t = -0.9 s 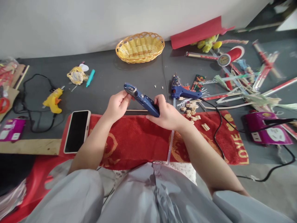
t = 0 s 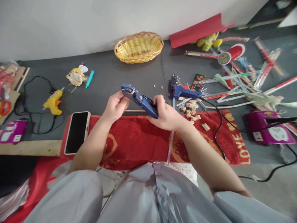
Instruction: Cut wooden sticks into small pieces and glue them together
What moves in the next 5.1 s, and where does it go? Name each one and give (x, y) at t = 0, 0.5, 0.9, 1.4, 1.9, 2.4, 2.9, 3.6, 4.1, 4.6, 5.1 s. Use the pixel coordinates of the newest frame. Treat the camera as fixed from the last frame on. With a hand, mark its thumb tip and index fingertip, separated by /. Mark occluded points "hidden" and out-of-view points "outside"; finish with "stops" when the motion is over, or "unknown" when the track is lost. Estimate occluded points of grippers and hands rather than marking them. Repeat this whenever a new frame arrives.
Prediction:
left hand: (131, 95)/(136, 97) (132, 96)/(131, 100) (130, 95)/(128, 100) (133, 93)/(130, 98) stops

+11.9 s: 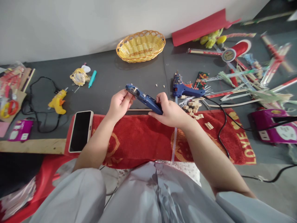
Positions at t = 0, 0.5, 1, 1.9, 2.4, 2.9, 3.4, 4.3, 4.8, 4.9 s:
left hand: (134, 92)/(132, 101) (134, 92)/(133, 101) (135, 94)/(132, 103) (135, 94)/(131, 104) (130, 97)/(131, 104) (131, 98)/(129, 109) (134, 98)/(132, 107) stops

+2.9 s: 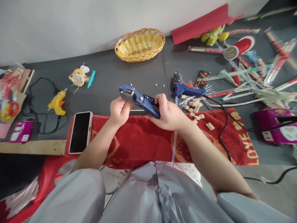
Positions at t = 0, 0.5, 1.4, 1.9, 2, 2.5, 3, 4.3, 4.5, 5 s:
left hand: (130, 99)/(128, 110) (133, 99)/(131, 108) (135, 97)/(131, 107) (135, 97)/(130, 108) (135, 97)/(130, 108) (134, 97)/(130, 108) (135, 97)/(134, 105) (136, 98)/(133, 100) (131, 95)/(132, 104) (133, 94)/(130, 106)

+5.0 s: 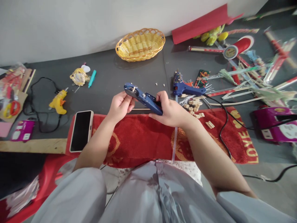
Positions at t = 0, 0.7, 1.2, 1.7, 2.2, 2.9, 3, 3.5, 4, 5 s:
blue cutting pliers: (144, 99) (146, 100) (146, 99) (145, 99) (145, 97) (146, 99) (146, 99) (147, 100) (147, 98) (156, 97)
right hand: (150, 116)/(156, 103) (152, 114)/(157, 102) (152, 113)/(156, 103) (152, 113)/(155, 103) (149, 114)/(156, 102) (151, 116)/(157, 102) (151, 115)/(157, 103) (153, 114)/(157, 103) (152, 112)/(158, 102) (156, 96)/(158, 103)

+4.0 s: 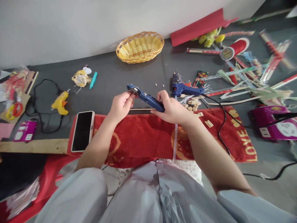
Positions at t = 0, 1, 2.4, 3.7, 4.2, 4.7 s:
blue cutting pliers: (147, 98) (156, 96) (163, 90) (167, 85) (170, 85) (146, 95)
short wooden stick: (133, 93) (131, 96) (152, 116) (131, 92) (122, 89) (127, 85)
left hand: (136, 94)/(136, 101) (133, 96)/(134, 101) (150, 118)/(151, 121) (131, 92)/(134, 99) (121, 90)/(126, 91) (127, 87)/(131, 95)
right hand: (153, 112)/(158, 101) (156, 96)/(158, 103) (159, 90)/(162, 97) (157, 96)/(169, 92) (159, 95)/(171, 92) (148, 113)/(158, 101)

